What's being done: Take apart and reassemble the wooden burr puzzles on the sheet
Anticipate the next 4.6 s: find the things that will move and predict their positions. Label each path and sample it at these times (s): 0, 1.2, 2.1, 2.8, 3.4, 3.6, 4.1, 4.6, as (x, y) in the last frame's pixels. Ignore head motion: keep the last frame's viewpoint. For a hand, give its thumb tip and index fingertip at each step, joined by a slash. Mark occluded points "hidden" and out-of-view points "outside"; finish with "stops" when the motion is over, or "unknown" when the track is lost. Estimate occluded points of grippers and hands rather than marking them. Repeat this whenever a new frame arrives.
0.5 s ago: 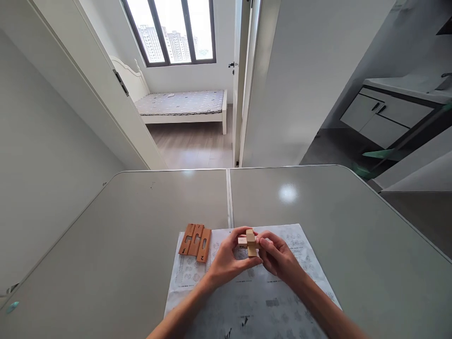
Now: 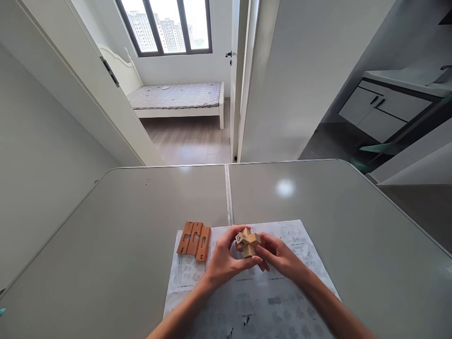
left hand: (262, 260)/(250, 231) (264, 268)/(257, 236) (261, 260)/(251, 230) (261, 262)/(252, 230) (267, 272)/(257, 235) stops
right hand: (255, 247)/(251, 251) (258, 246)/(250, 255) (251, 249)/(248, 255) (252, 250)/(252, 260) (250, 255)/(251, 253) (251, 255)/(253, 254) (252, 254)/(254, 257) (248, 255)/(252, 255)

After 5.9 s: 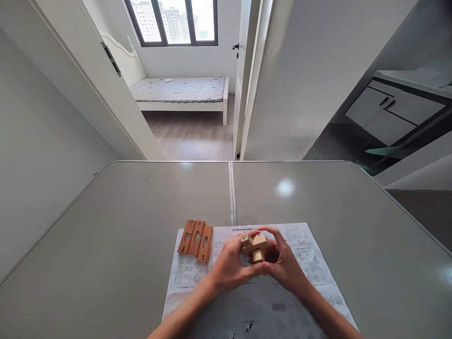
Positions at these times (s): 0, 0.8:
left hand: (272, 269)/(262, 236) (251, 238)/(256, 223)

